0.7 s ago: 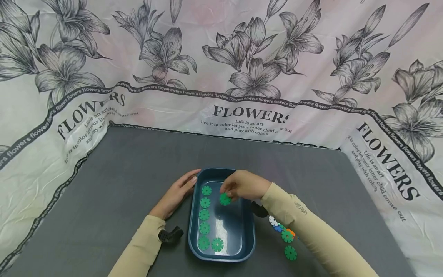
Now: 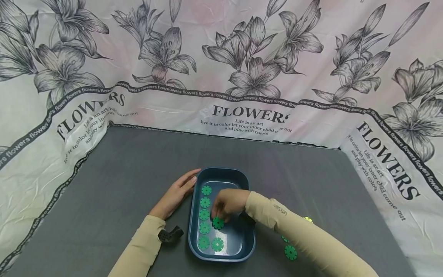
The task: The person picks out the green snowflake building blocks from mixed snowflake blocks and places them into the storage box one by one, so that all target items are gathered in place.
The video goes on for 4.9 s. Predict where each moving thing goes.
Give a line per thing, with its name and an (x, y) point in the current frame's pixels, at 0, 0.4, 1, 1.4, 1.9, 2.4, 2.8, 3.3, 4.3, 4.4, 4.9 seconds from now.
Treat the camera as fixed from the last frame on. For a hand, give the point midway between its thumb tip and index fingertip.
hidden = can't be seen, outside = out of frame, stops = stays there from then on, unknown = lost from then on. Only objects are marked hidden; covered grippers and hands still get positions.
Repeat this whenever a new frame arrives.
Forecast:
green snowflake block: (291, 252) (291, 252) (291, 252) (291, 252) (291, 252) (292, 252) (290, 252) (282, 208) (221, 204) (219, 207) (215, 214)
right hand: (221, 217) (220, 220) (224, 214) (259, 218) (291, 253) (294, 253) (292, 246) (283, 205) (224, 199) (222, 201) (218, 208)

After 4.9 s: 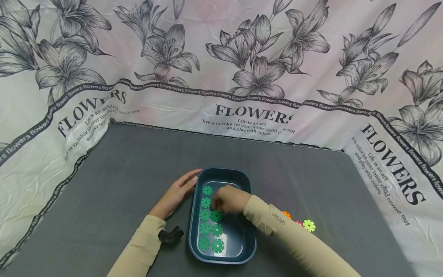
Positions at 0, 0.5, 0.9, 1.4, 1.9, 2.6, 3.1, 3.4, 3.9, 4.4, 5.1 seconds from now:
green snowflake block: (288, 239) (288, 239) (288, 239) (288, 239) (289, 237) (268, 204) (237, 188) (225, 189) (217, 200) (216, 204) (217, 205)
right hand: (220, 208) (220, 207) (253, 193) (288, 224) (292, 232) (273, 200) (242, 184) (228, 185) (220, 196) (217, 199) (268, 192)

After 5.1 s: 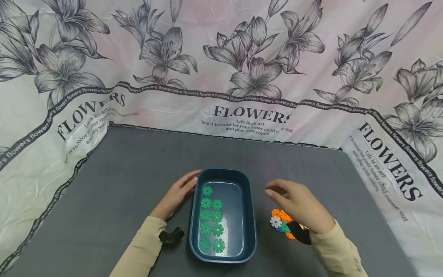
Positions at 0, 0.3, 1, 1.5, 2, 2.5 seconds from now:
green snowflake block: (285, 227) (285, 227) (287, 229) (291, 218) (281, 198) (241, 180)
right hand: (266, 190) (290, 217) (292, 229) (293, 214) (284, 193) (246, 176)

